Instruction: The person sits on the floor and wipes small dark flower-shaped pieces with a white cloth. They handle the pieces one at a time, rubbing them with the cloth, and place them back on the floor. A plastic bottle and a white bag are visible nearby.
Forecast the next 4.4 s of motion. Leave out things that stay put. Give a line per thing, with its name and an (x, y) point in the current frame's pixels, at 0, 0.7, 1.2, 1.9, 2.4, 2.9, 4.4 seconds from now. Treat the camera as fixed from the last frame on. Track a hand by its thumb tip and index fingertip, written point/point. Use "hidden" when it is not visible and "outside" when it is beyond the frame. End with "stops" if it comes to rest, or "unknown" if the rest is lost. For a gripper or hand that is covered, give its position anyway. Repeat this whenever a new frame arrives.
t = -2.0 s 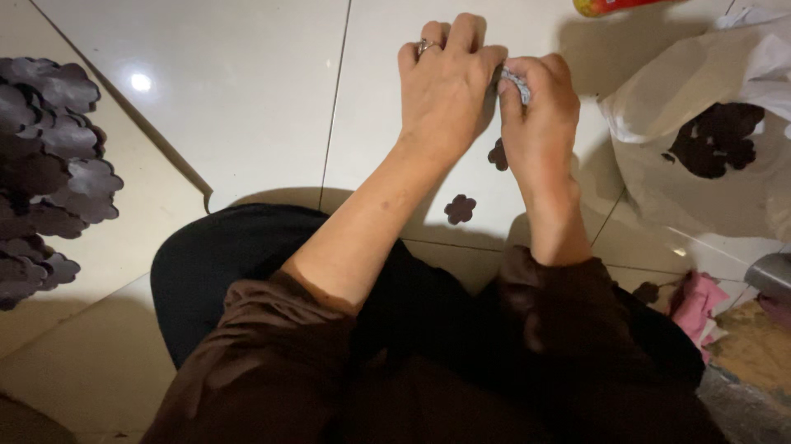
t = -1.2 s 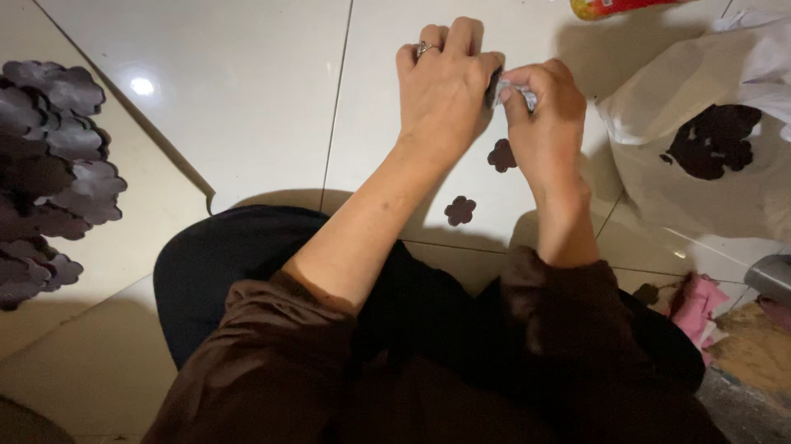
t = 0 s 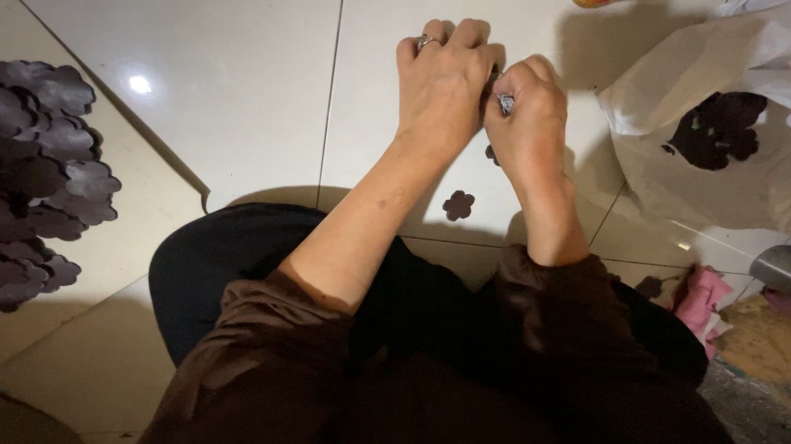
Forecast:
white cloth: (506, 102) (507, 93) (515, 67) (527, 78) (562, 59) (507, 75) (475, 48)
dark flower-shaped piece: (492, 79) (492, 78) (487, 78) (491, 76) (507, 67) (495, 98) (455, 69)
left hand: (483, 82)/(490, 74) (485, 76)/(502, 37) (479, 81)/(502, 33) (480, 93)/(492, 55) (497, 74)/(496, 72) (478, 83)/(479, 73) (453, 71)/(452, 53)
right hand: (497, 93)/(503, 94) (499, 91)/(501, 88) (510, 76)/(522, 67) (536, 85)/(547, 80) (573, 75)/(583, 60) (513, 76)/(522, 78) (462, 55)/(473, 45)

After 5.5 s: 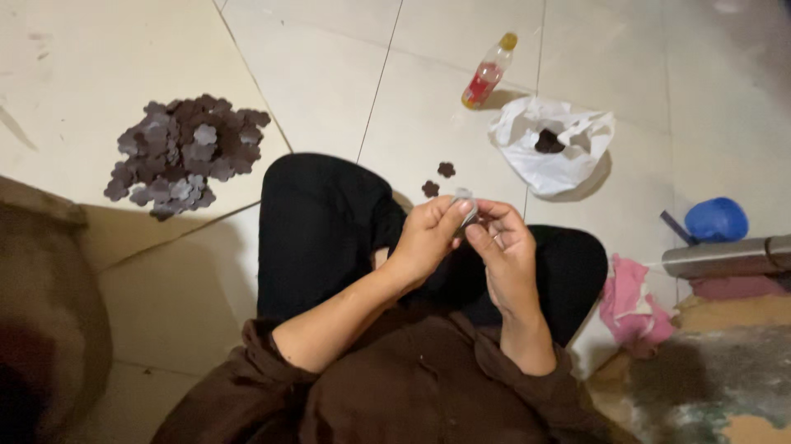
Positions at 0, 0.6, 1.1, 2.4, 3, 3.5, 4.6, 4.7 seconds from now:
white cloth: (466, 207) (470, 221) (458, 220) (436, 210) (443, 211) (451, 226) (458, 226) (457, 230)
left hand: (466, 205)/(471, 223) (480, 232)/(486, 226) (473, 226)/(482, 210) (449, 206)/(462, 218) (453, 219)/(464, 218) (467, 230)/(469, 221) (466, 234)/(472, 216) (466, 237)/(471, 217)
right hand: (472, 230)/(474, 208) (496, 233)/(487, 211) (500, 194)/(493, 184) (483, 198)/(480, 189) stops

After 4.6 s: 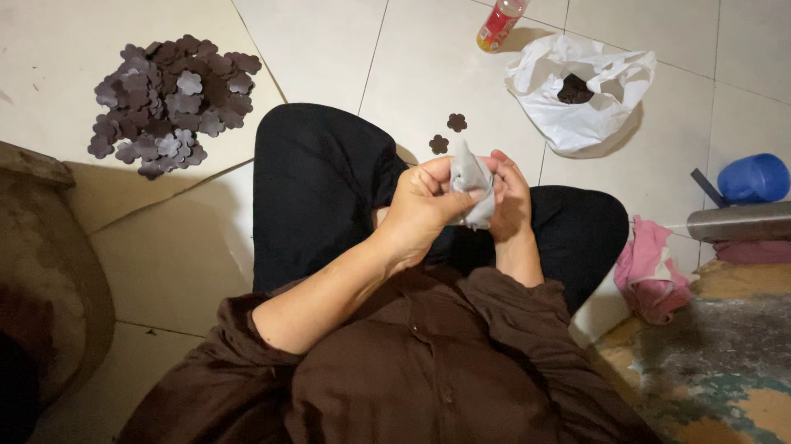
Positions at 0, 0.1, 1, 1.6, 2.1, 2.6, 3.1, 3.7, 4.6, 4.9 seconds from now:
white cloth: (471, 183) (470, 188) (479, 190) (460, 179) (458, 172) (472, 187) (470, 184) (438, 175) (414, 174) (421, 157)
left hand: (480, 191)/(488, 172) (480, 196)/(486, 173) (481, 196)/(485, 183) (464, 172)/(483, 174) (461, 164)/(478, 185) (485, 197)/(481, 186) (479, 201)/(483, 175) (445, 189)/(458, 166) (420, 146)/(425, 175) (428, 171)/(430, 162)

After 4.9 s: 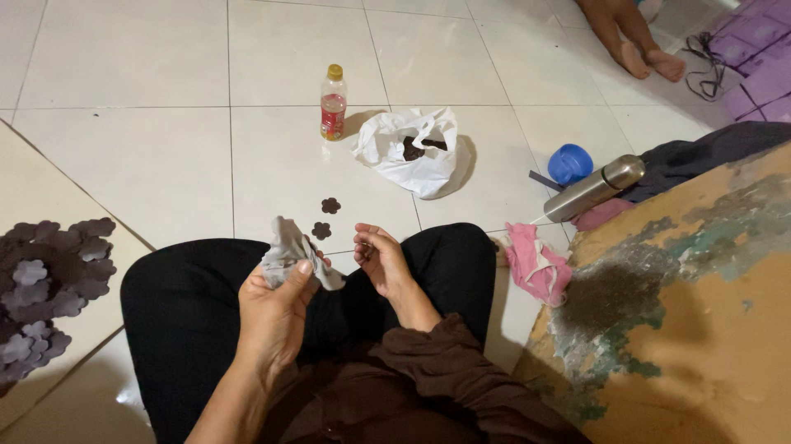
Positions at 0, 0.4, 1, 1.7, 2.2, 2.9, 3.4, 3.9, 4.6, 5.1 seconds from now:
white cloth: (294, 254) (277, 258) (301, 246) (265, 236) (207, 244) (181, 253) (173, 261) (185, 245) (203, 241) (213, 241)
left hand: (305, 263)/(305, 255) (298, 250)/(303, 249) (319, 248)/(316, 228) (282, 232)/(273, 205) (222, 235)/(235, 221) (205, 257)/(189, 246) (198, 260)/(189, 233) (206, 243)/(221, 240) (222, 242)/(227, 236) (238, 251)/(231, 223)
right hand: (357, 225)/(351, 218) (360, 218)/(355, 211) (367, 216)/(364, 209) (373, 211)/(368, 202) (387, 197)/(382, 190) (477, 131)/(479, 119) (475, 211)/(492, 208) (463, 210)/(483, 207) (453, 200)/(476, 199) (451, 198)/(476, 195)

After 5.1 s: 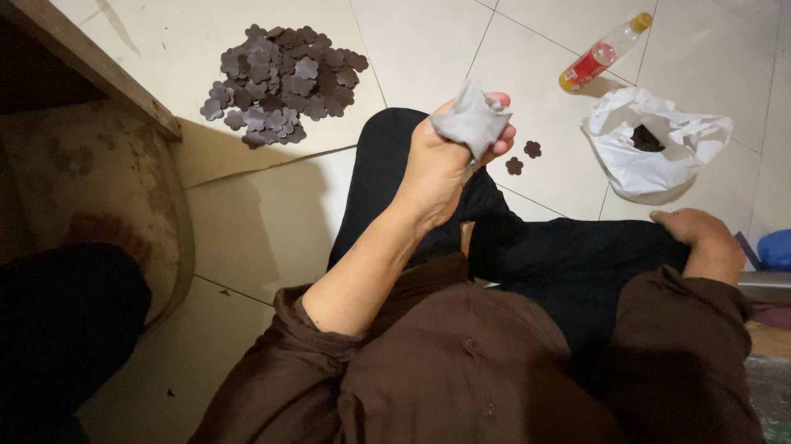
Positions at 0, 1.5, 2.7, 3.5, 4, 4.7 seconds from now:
white cloth: (471, 120) (470, 124) (515, 134) (531, 114) (506, 124) (492, 144)
left hand: (484, 139)/(496, 112) (494, 130)/(512, 110) (554, 120)/(565, 117) (559, 95)/(566, 113) (520, 118)/(523, 127) (506, 140)/(511, 144)
right hand: (637, 206)/(660, 219) (634, 207)/(654, 220) (628, 215)/(643, 224) (587, 225)/(599, 226) (510, 189)/(519, 180) (524, 158)/(526, 148)

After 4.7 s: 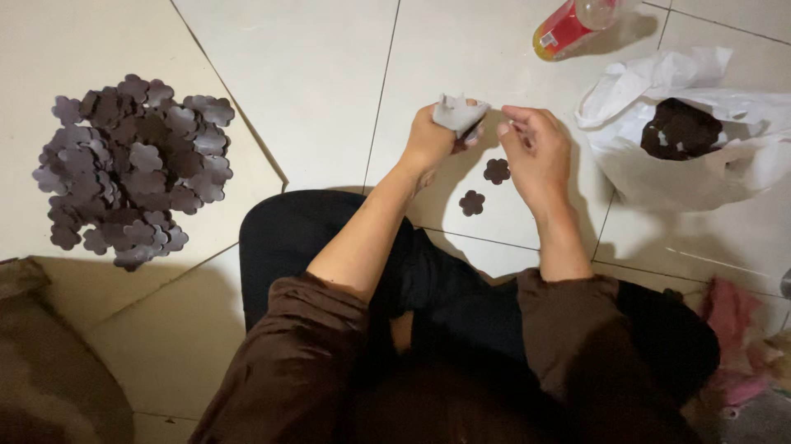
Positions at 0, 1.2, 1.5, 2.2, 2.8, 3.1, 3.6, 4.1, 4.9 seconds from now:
white cloth: (459, 115) (516, 125) (536, 136) (579, 121) (537, 137) (526, 141) (545, 133) (547, 141) (537, 134)
dark flower-shaped piece: hidden (493, 140) (509, 150) (512, 137) (517, 157) (502, 152) (505, 136) (511, 146) (509, 134)
left hand: (476, 106)/(484, 108) (464, 94)/(512, 123) (493, 122)/(523, 142) (502, 135)/(524, 131) (511, 160)/(519, 155) (505, 148)/(505, 144) (502, 138)/(500, 134) (507, 150)/(501, 143) (510, 142)/(505, 133)
right hand: (503, 128)/(506, 111) (500, 131)/(518, 120) (520, 125)/(525, 135) (598, 115)/(587, 115) (537, 127)/(532, 134) (515, 145)/(521, 136) (554, 122)/(546, 121) (548, 123)/(537, 131) (530, 142)/(529, 139)

